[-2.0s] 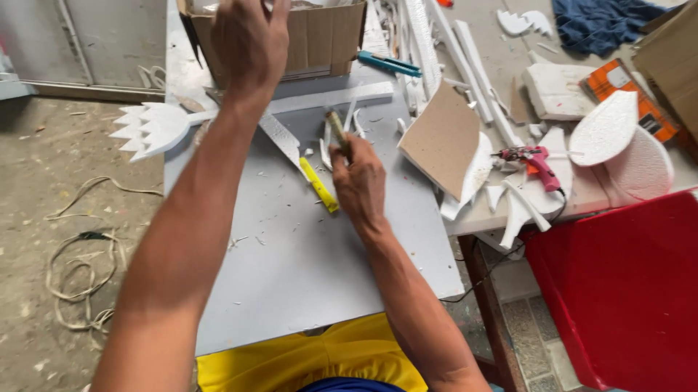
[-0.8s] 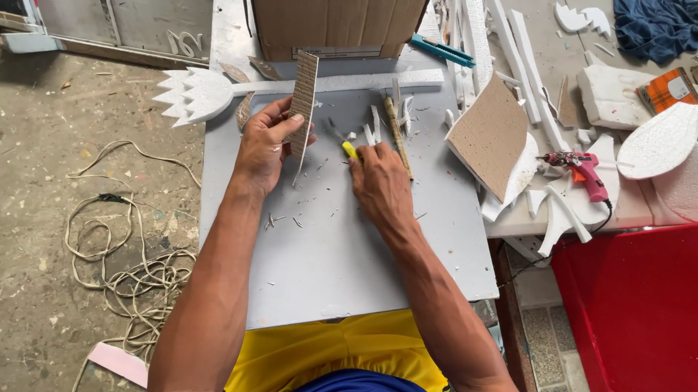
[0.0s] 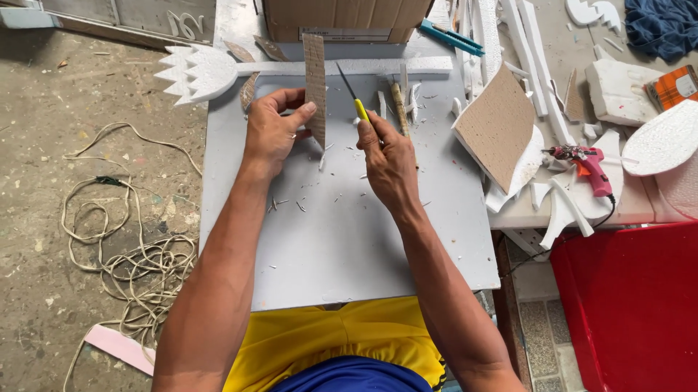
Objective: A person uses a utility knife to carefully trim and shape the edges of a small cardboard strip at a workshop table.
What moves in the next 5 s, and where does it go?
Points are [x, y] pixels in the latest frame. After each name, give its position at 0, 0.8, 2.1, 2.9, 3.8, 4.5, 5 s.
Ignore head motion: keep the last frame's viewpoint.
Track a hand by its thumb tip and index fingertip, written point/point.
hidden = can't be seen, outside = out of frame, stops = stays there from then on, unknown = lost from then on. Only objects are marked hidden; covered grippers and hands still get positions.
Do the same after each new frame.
yellow utility knife: [359, 107] [327, 96] [359, 130] [326, 107] stops
small cardboard strip: [315, 93] [316, 88] [315, 108] stops
right hand: [363, 121]/[360, 115] [331, 113]/[331, 91] [363, 148]/[360, 132] [331, 124]/[328, 105] [336, 124]/[330, 115] [348, 120]/[336, 113] [346, 122]/[343, 124]

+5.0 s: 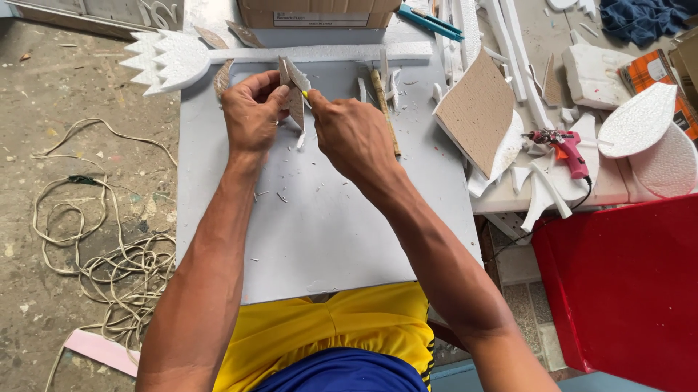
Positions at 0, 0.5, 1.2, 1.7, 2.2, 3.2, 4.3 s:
yellow utility knife: [306, 95] [315, 100] [307, 105] [309, 112] [316, 123] [337, 48] [315, 87]
small cardboard strip: [293, 96] [293, 93] [289, 88] [286, 86] [284, 84] [312, 83] [297, 82]
left hand: [287, 84]/[289, 72] [298, 97]/[286, 81] [294, 94]/[281, 79] [291, 91]/[278, 78] [291, 90]/[276, 75] [312, 90]/[304, 77] [302, 85]/[296, 72]
right hand: [324, 107]/[321, 109] [332, 116]/[319, 105] [321, 123]/[315, 117] [318, 130]/[316, 125] [329, 137]/[322, 136] [341, 66]/[335, 63] [327, 105]/[321, 87]

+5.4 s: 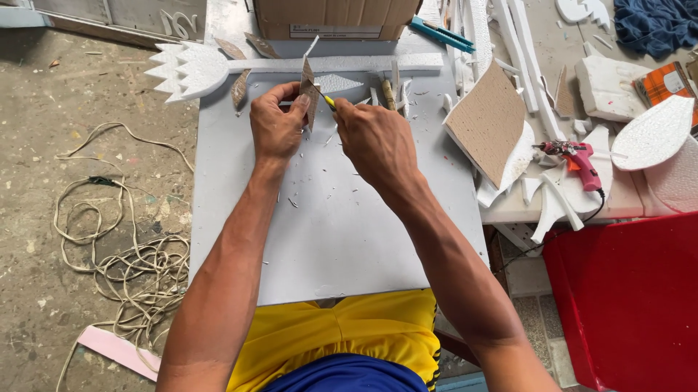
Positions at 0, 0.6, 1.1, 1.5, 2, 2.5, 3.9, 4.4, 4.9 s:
yellow utility knife: [329, 102] [326, 108] [327, 112] [320, 89] [324, 106] [321, 115] [330, 117] [316, 114] [318, 122]
right hand: [341, 115]/[342, 121] [335, 123]/[335, 123] [334, 126]/[332, 120] [329, 107]/[327, 96] [331, 121]/[330, 115] [326, 123]/[338, 146] [334, 133]/[337, 131] [321, 123]/[332, 143] [324, 130]/[325, 134]

